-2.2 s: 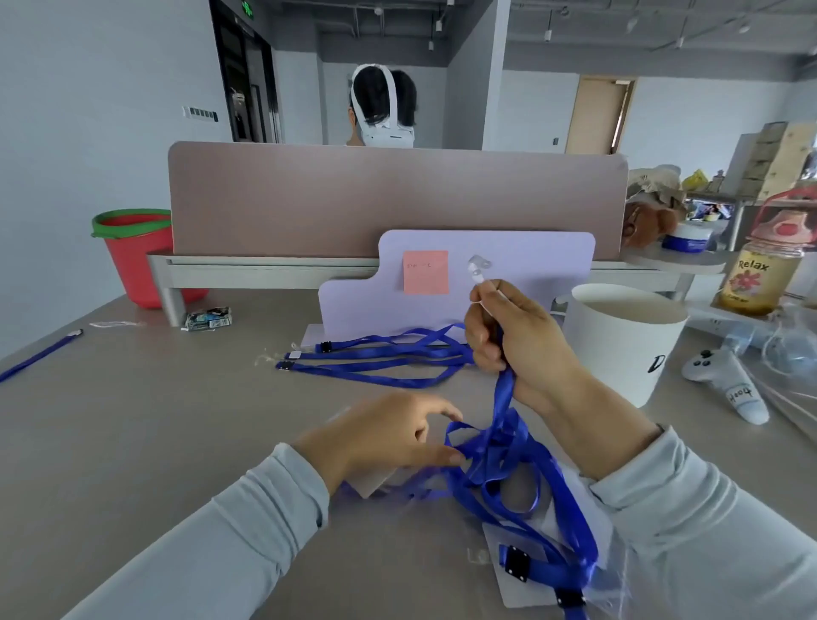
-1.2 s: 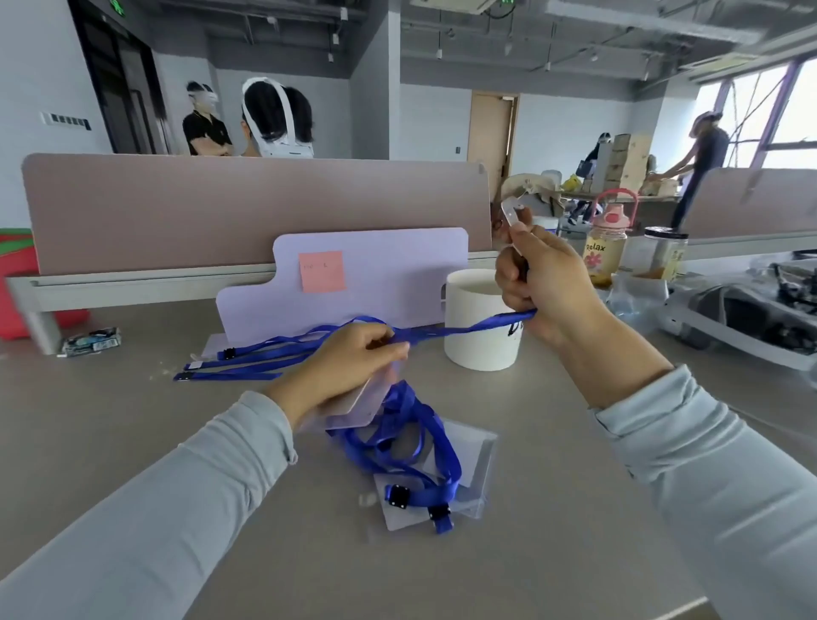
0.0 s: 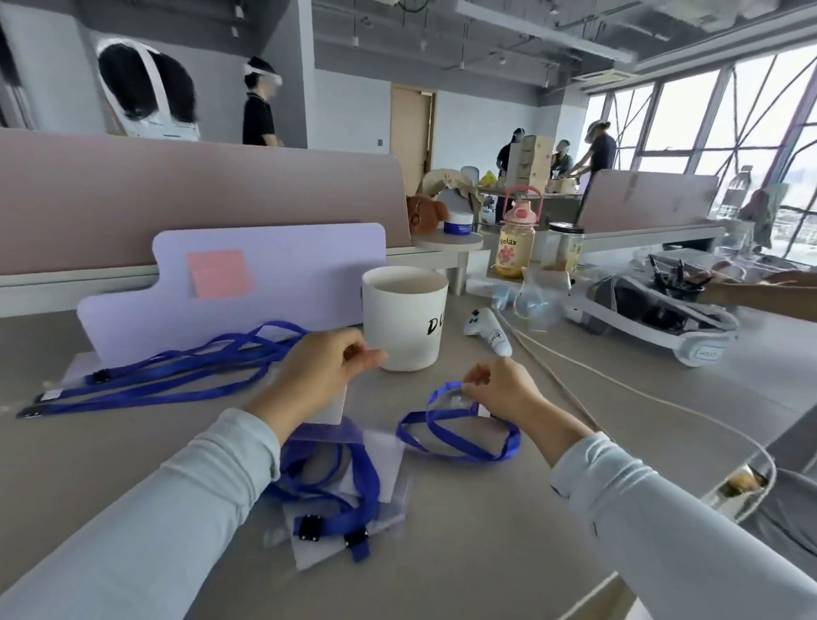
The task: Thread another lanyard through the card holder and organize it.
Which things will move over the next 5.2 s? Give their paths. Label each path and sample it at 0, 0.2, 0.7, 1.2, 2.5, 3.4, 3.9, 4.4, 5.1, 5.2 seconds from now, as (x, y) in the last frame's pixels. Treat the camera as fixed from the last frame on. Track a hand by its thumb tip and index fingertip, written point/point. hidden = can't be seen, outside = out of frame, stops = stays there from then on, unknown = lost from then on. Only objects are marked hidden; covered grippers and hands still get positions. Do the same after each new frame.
blue lanyard: (460, 432) (434, 398) stops
clear plastic card holder: (322, 404) (243, 401) outside outside (131, 381) (183, 389) (176, 393) (181, 390) (184, 397) (182, 397)
blue lanyard: (172, 384) (172, 384) (172, 384) (204, 373) (258, 390) (268, 397) (261, 397) stops
left hand: (386, 352)/(366, 362) (293, 340)/(268, 352) (7, 383)/outside outside (198, 384)/(177, 360) (234, 388)/(218, 361) (234, 375)/(207, 359) (236, 380)/(224, 357) (235, 378)/(236, 379) (228, 374)/(234, 380)
right hand: (465, 386)/(465, 390) (397, 359)/(397, 364) (160, 375)/(158, 384) (29, 411)/(5, 430) (241, 353)/(244, 362) (255, 360)/(245, 362) (240, 369)/(235, 370) (244, 376)/(233, 374) stops

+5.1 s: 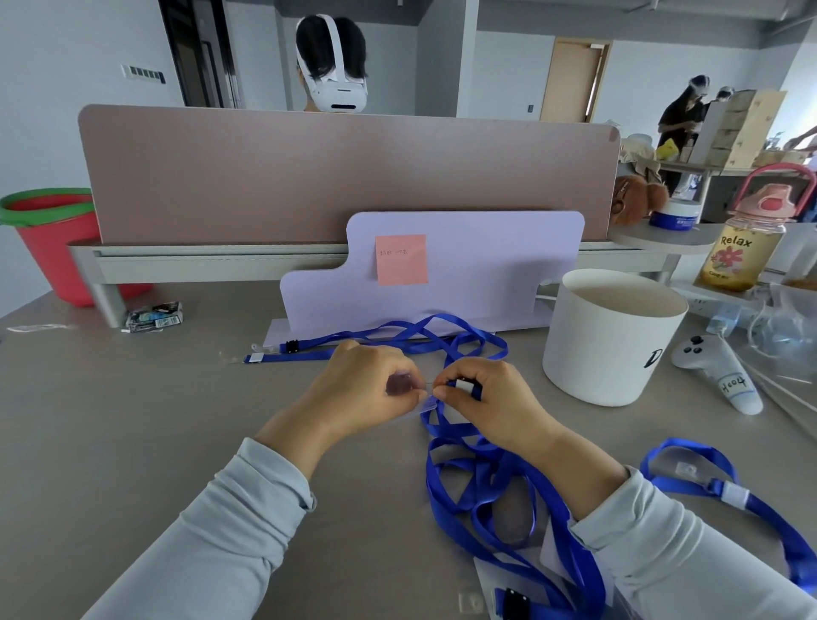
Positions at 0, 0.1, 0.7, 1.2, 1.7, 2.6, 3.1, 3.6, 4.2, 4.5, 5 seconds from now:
blue lanyard: (721, 488) (721, 488) (721, 488) (721, 488) (721, 488) (721, 488) (806, 518) (702, 268) hidden hidden hidden
clear plastic card holder: (375, 399) (376, 401) (377, 409) (376, 420) (446, 433) (538, 461) (524, 444) (508, 402) (497, 396) (487, 409) (341, 435)
blue lanyard: (438, 412) (439, 411) (440, 413) (444, 411) (540, 402) (645, 436) (620, 409) (583, 374) (565, 367) (578, 385) (491, 382)
left hand: (429, 392)/(428, 391) (427, 388)/(426, 392) (428, 391)/(425, 392) (426, 392)/(420, 392) (507, 372)/(492, 389) (611, 396)/(592, 399) (587, 369)/(565, 376) (544, 320)/(532, 338) (527, 314)/(519, 329) (536, 339)/(526, 349) (399, 349)/(393, 361)
right hand: (433, 386)/(428, 387) (435, 386)/(427, 386) (437, 389)/(428, 388) (434, 385)/(429, 387) (538, 366)/(534, 354) (650, 508)/(678, 421) (666, 459)/(661, 451) (660, 245)/(655, 237) (622, 259)/(617, 249) (592, 290)/(574, 288) (449, 345)/(439, 342)

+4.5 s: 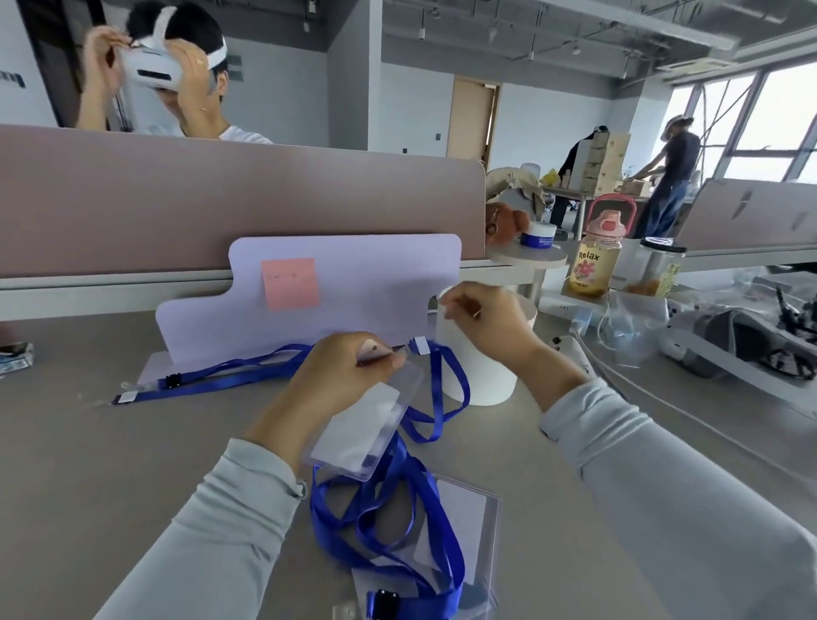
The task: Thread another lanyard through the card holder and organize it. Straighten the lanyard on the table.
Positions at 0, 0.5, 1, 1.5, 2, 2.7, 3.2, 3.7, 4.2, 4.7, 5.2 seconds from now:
clear plastic card holder: (364, 422) (204, 468) outside outside hidden hidden hidden outside outside hidden hidden
blue lanyard: (442, 390) (362, 396) (79, 356) outside outside outside outside outside outside outside outside
left hand: (403, 352)/(397, 362) (264, 373)/(261, 386) outside outside outside outside outside outside outside outside outside
right hand: (456, 304)/(442, 303) (326, 364)/(316, 362) (77, 290)/(54, 288) outside outside outside outside outside outside outside outside

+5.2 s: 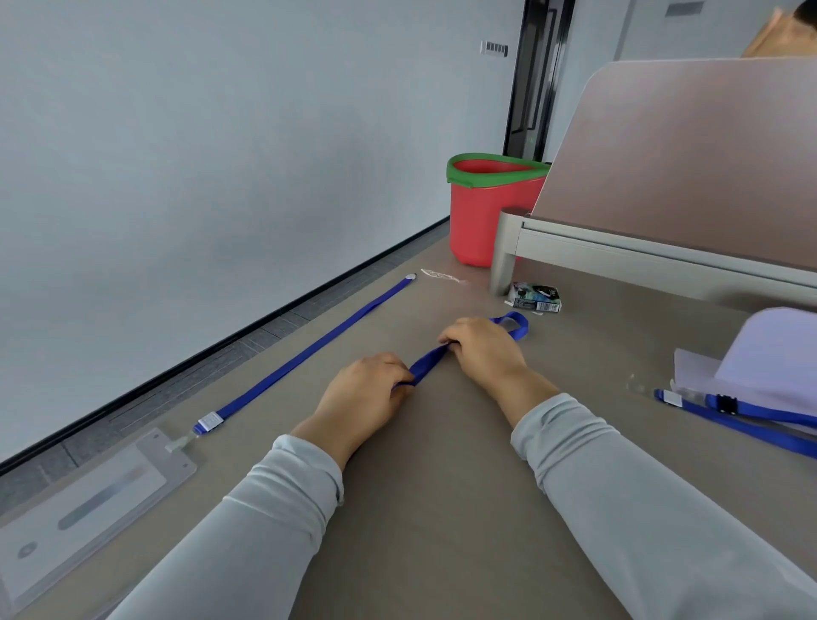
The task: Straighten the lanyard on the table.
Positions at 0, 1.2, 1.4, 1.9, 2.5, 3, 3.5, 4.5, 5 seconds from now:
blue lanyard: (429, 362) (414, 350) (420, 359) (424, 371) (422, 371) (418, 369) (414, 362) (416, 354) (426, 359)
left hand: (411, 380)/(419, 374) (397, 357)/(410, 350) (404, 362)/(406, 347) (409, 375)/(412, 366) (406, 367)/(413, 359) (406, 365)/(406, 364) (394, 354)/(403, 355) (366, 346)/(381, 349) (370, 353)/(387, 358)
right hand: (456, 338)/(441, 339) (455, 329)/(445, 322) (455, 335)/(444, 337) (441, 353)/(433, 358) (434, 344)/(418, 358) (421, 347)/(428, 377) (431, 354)/(423, 356) (467, 332)/(484, 366) (520, 328)/(526, 353)

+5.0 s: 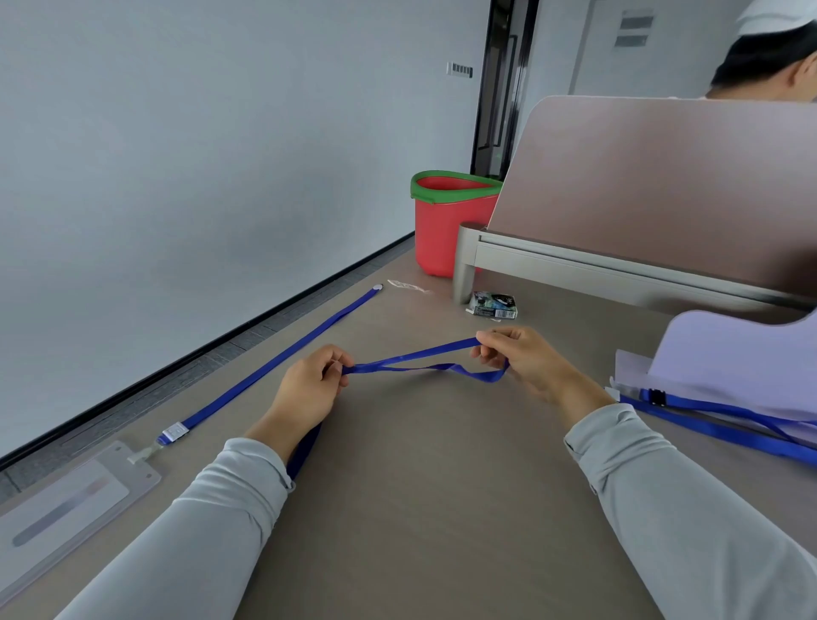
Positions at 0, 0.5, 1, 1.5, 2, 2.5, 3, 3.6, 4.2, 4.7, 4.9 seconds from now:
blue lanyard: (389, 364) (405, 356) (403, 357) (403, 362) (408, 366) (401, 370) (361, 381) (325, 378) (326, 377) stops
left hand: (335, 360)/(352, 365) (338, 361)/(355, 362) (341, 361)/(358, 362) (339, 361)/(356, 360) (341, 364)/(357, 365) (356, 371)/(370, 365) (335, 380)/(339, 374) (300, 383)/(311, 381) (305, 376)/(320, 365) (301, 374)/(321, 362) (311, 377)/(322, 363)
right hand: (476, 333)/(481, 356) (519, 329)/(508, 338) (514, 334)/(525, 338) (512, 344)/(510, 350) (536, 333)/(537, 343) (517, 342)/(529, 343) (466, 330)/(473, 318) (415, 307)/(411, 302) (389, 307)/(393, 305) (360, 332)/(366, 325) (346, 339)/(363, 325)

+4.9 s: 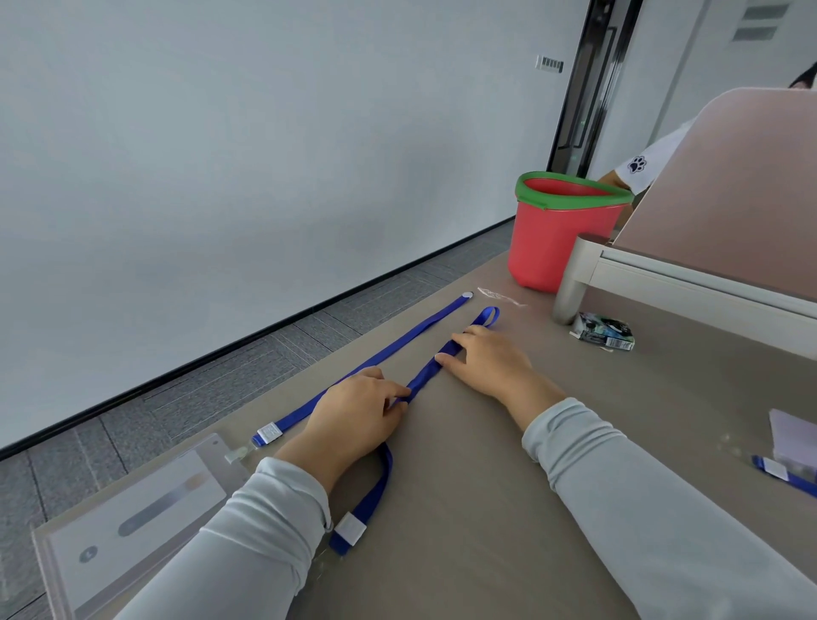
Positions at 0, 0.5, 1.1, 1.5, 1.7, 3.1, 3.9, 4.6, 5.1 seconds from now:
clear plastic card holder: hidden hidden outside outside outside (208, 572) (238, 570) (265, 567) (265, 567)
blue lanyard: (416, 385) (414, 388) (404, 403) (416, 401) (410, 423) (412, 410) (412, 408) (424, 375) (423, 378)
left hand: (406, 392)/(416, 377) (409, 393)/(413, 376) (375, 386)/(387, 387) (299, 582)/(326, 549) outside/(305, 559) (249, 592)/(272, 528) (332, 491)/(343, 453) (407, 391)/(398, 402) (408, 390)/(401, 399)
right hand: (439, 351)/(454, 336) (453, 352)/(440, 349) (410, 395)/(403, 389) (390, 408)/(411, 403) (381, 428)/(399, 386) (353, 434)/(402, 373) (386, 423)/(406, 381) (444, 342)/(470, 326) (455, 326)/(472, 318)

